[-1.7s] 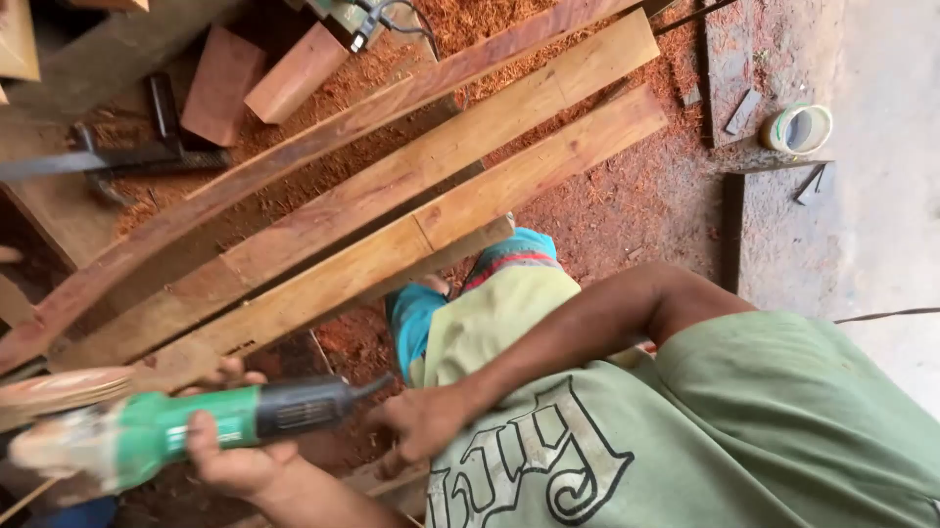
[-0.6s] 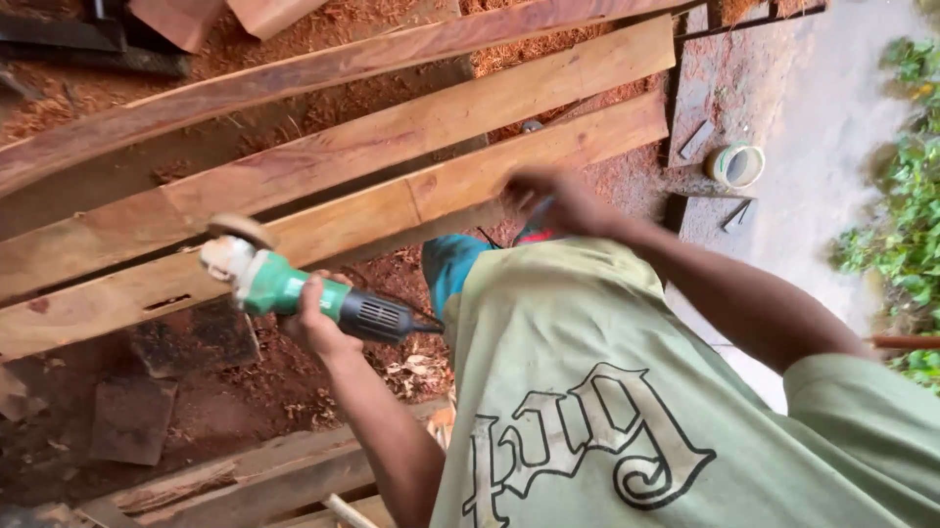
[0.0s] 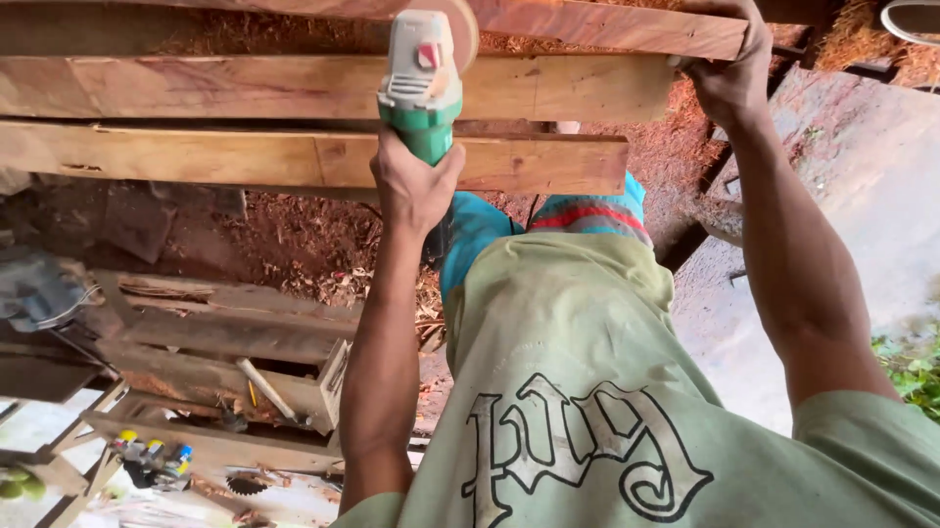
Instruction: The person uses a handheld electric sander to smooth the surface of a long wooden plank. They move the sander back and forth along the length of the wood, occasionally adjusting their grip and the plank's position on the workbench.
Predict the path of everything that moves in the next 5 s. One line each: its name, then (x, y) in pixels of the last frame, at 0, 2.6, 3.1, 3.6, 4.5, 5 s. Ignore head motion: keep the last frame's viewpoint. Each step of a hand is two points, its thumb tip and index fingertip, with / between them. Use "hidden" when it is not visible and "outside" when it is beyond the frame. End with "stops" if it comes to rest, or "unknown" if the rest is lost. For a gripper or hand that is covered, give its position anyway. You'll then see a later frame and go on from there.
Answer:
green and white electric sander: (421, 110) (554, 135) (512, 120) (407, 109) (273, 93) (149, 103)
curved reddish wooden plank: (352, 7) hidden (628, 61) (578, 53) (529, 43) (474, 32)
left hand: (452, 147)/(409, 127) (570, 169)/(527, 135) (525, 156)/(485, 128) (432, 137)/(384, 115) (302, 118)/(252, 102) (185, 110)/(139, 97)

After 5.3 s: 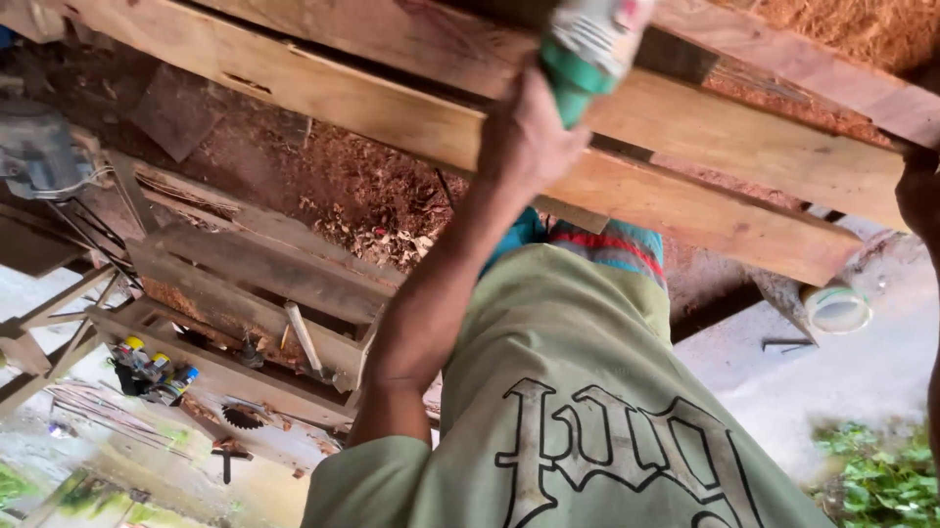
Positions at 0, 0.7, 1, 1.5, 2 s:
green and white electric sander: (583, 66) (477, 0) outside outside outside
curved reddish wooden plank: (740, 32) outside outside outside outside
left hand: (583, 121)/(541, 58) (490, 60)/(444, 5) (445, 44)/outside (376, 14)/outside outside

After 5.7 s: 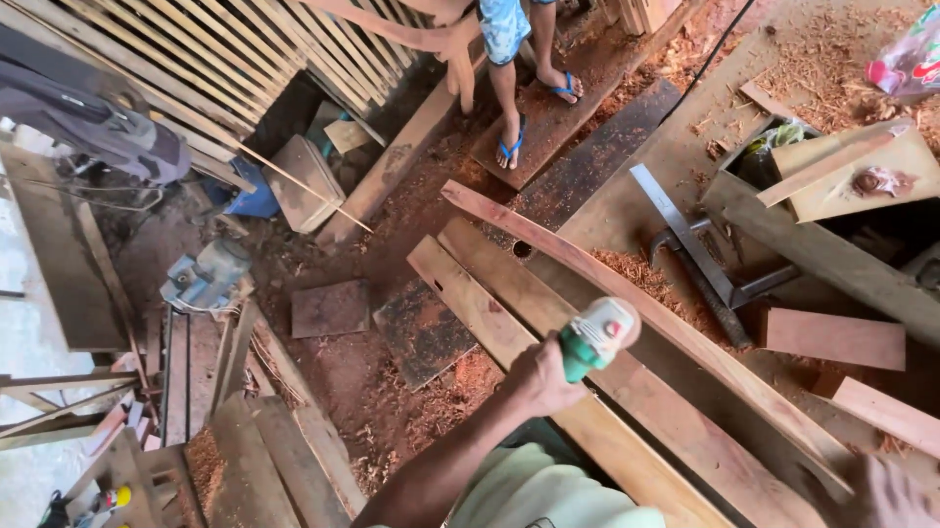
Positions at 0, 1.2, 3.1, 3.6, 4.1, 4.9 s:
green and white electric sander: (590, 342) (637, 361) (492, 278) (498, 282) (579, 342) (455, 376)
curved reddish wooden plank: (690, 345) (752, 348) hidden hidden (663, 320) (667, 343)
left hand: (579, 384)/(567, 349) (621, 396)/(608, 357) (499, 303)/(483, 276) (505, 307)/(487, 277) (570, 372)/(551, 329) (465, 406)/(451, 390)
right hand: (778, 462)/(818, 440) (749, 408)/(778, 412) unknown

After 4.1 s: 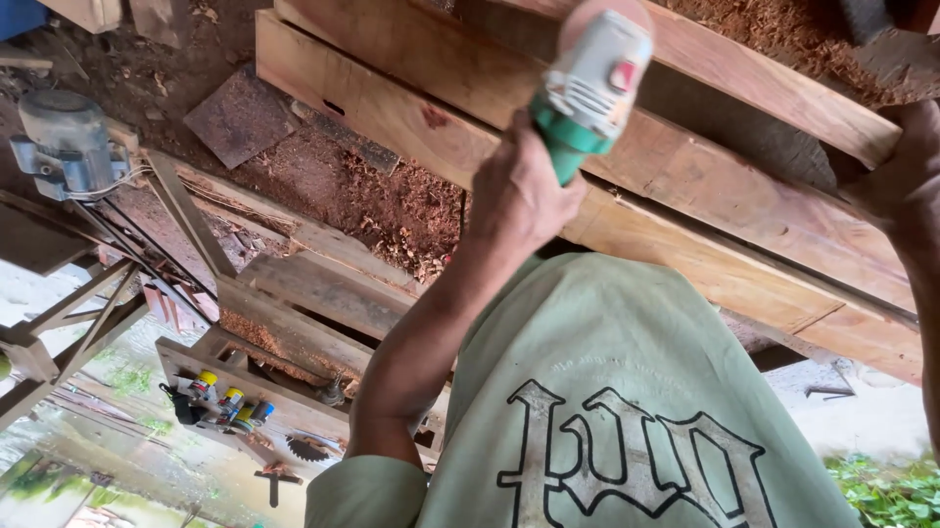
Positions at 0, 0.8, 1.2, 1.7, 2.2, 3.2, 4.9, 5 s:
green and white electric sander: (579, 122) (422, 234) (377, 259) (406, 258) (448, 236) (854, 340) (907, 369) (896, 363)
curved reddish wooden plank: (749, 76) (792, 197) (906, 241) (877, 334) (877, 334) (877, 334) hidden hidden
curved tan wooden plank: (705, 186) (705, 186) (705, 186) (713, 144) (642, 98) (732, 183) outside outside
left hand: (575, 174)/(531, 117) (451, 264)/(426, 251) (416, 291)/(384, 277) (435, 291)/(403, 272) (475, 272)/(442, 279) (853, 375)/(830, 345) (905, 400)/(882, 367) (894, 395)/(869, 360)
right hand: (828, 124)/(884, 124) (829, 138)/(906, 72) (839, 63)/(894, 36) (718, 193)/(746, 138) (648, 138)/(697, 126) outside outside outside

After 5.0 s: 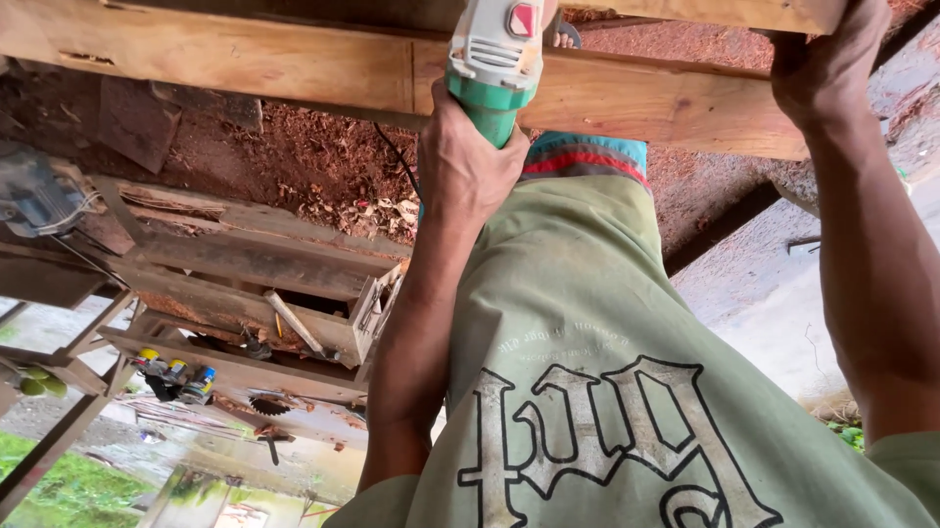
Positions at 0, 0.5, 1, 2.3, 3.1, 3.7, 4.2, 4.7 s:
green and white electric sander: (492, 85) (412, 77) (289, 64) (282, 44) (122, 29) (234, 30) outside outside
curved tan wooden plank: (698, 10) outside outside outside outside outside outside outside
left hand: (518, 130)/(458, 92) (438, 124)/(387, 94) (331, 103)/(280, 76) (320, 92)/(255, 58) (171, 53)/(113, 24) (267, 90)/(206, 51) (133, 59)/(79, 24) (49, 45)/outside
right hand: (792, 7)/outside (768, 4)/outside (743, 14)/outside outside unknown

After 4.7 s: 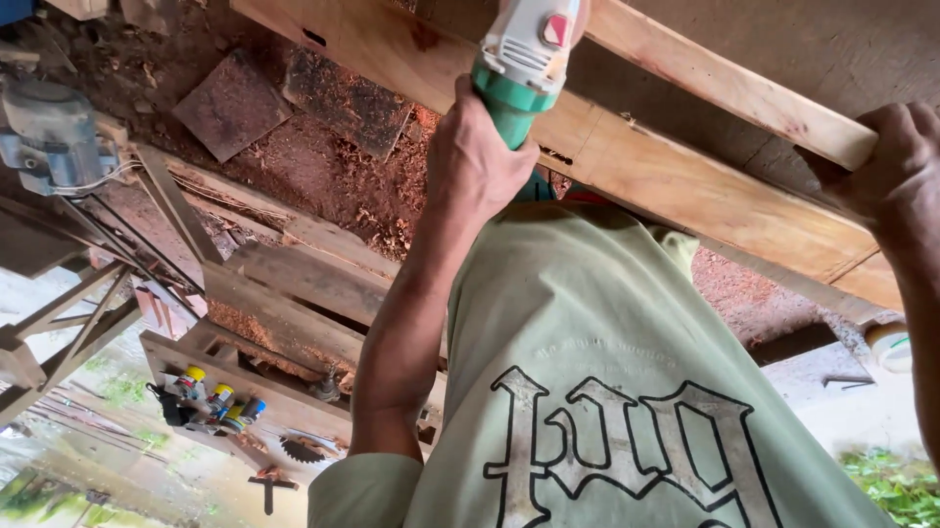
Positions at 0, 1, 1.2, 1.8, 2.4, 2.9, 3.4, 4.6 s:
green and white electric sander: (519, 84) (516, 81) (594, 116) (596, 109) (542, 105) (618, 132) (509, 75) (538, 102)
curved tan wooden plank: (727, 84) (723, 91) (748, 97) (748, 90) (773, 113) (742, 103) (703, 95) (714, 100)
left hand: (532, 140)/(488, 95) (525, 138)/(485, 85) (598, 168)/(557, 113) (591, 177)/(558, 123) (539, 169)/(506, 115) (592, 183)/(570, 138) (512, 138)/(469, 85) (521, 159)/(491, 96)
right hand: (803, 134)/(865, 133) (798, 142)/(861, 136) (807, 134)/(857, 131) (808, 141)/(866, 131) (822, 166)/(866, 127) (757, 130)/(807, 120) (765, 146)/(803, 127) (760, 142)/(802, 126)

